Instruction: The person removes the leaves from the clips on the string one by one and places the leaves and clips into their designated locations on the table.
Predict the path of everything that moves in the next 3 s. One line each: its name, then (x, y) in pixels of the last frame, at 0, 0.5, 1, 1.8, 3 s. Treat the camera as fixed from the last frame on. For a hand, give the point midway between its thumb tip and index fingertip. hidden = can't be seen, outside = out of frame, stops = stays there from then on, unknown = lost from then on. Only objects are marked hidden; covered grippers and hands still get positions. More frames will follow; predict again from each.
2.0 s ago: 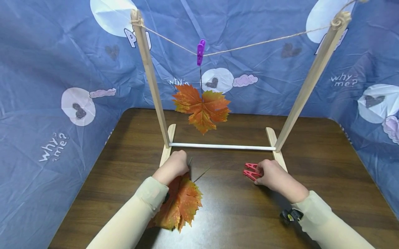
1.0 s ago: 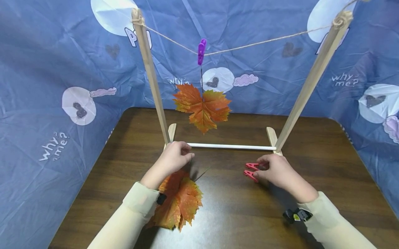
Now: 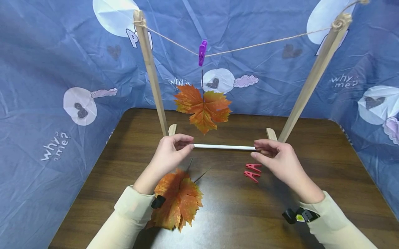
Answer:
left hand: (192, 143) (193, 138) (193, 129) (193, 113) (197, 87)
right hand: (248, 148) (243, 141) (237, 133) (242, 110) (228, 78)

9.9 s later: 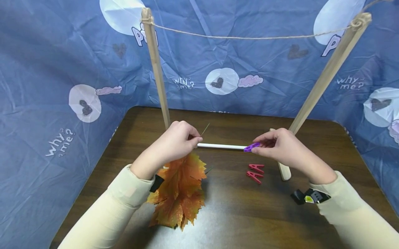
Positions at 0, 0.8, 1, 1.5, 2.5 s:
orange maple leaf: (183, 173) (179, 190) (180, 194) (181, 200) (182, 205)
purple clothespin: (252, 147) (250, 164) (250, 169) (250, 180) (253, 186)
left hand: (199, 141) (196, 154) (198, 156) (197, 164) (194, 165)
right hand: (249, 147) (248, 163) (249, 168) (249, 178) (252, 187)

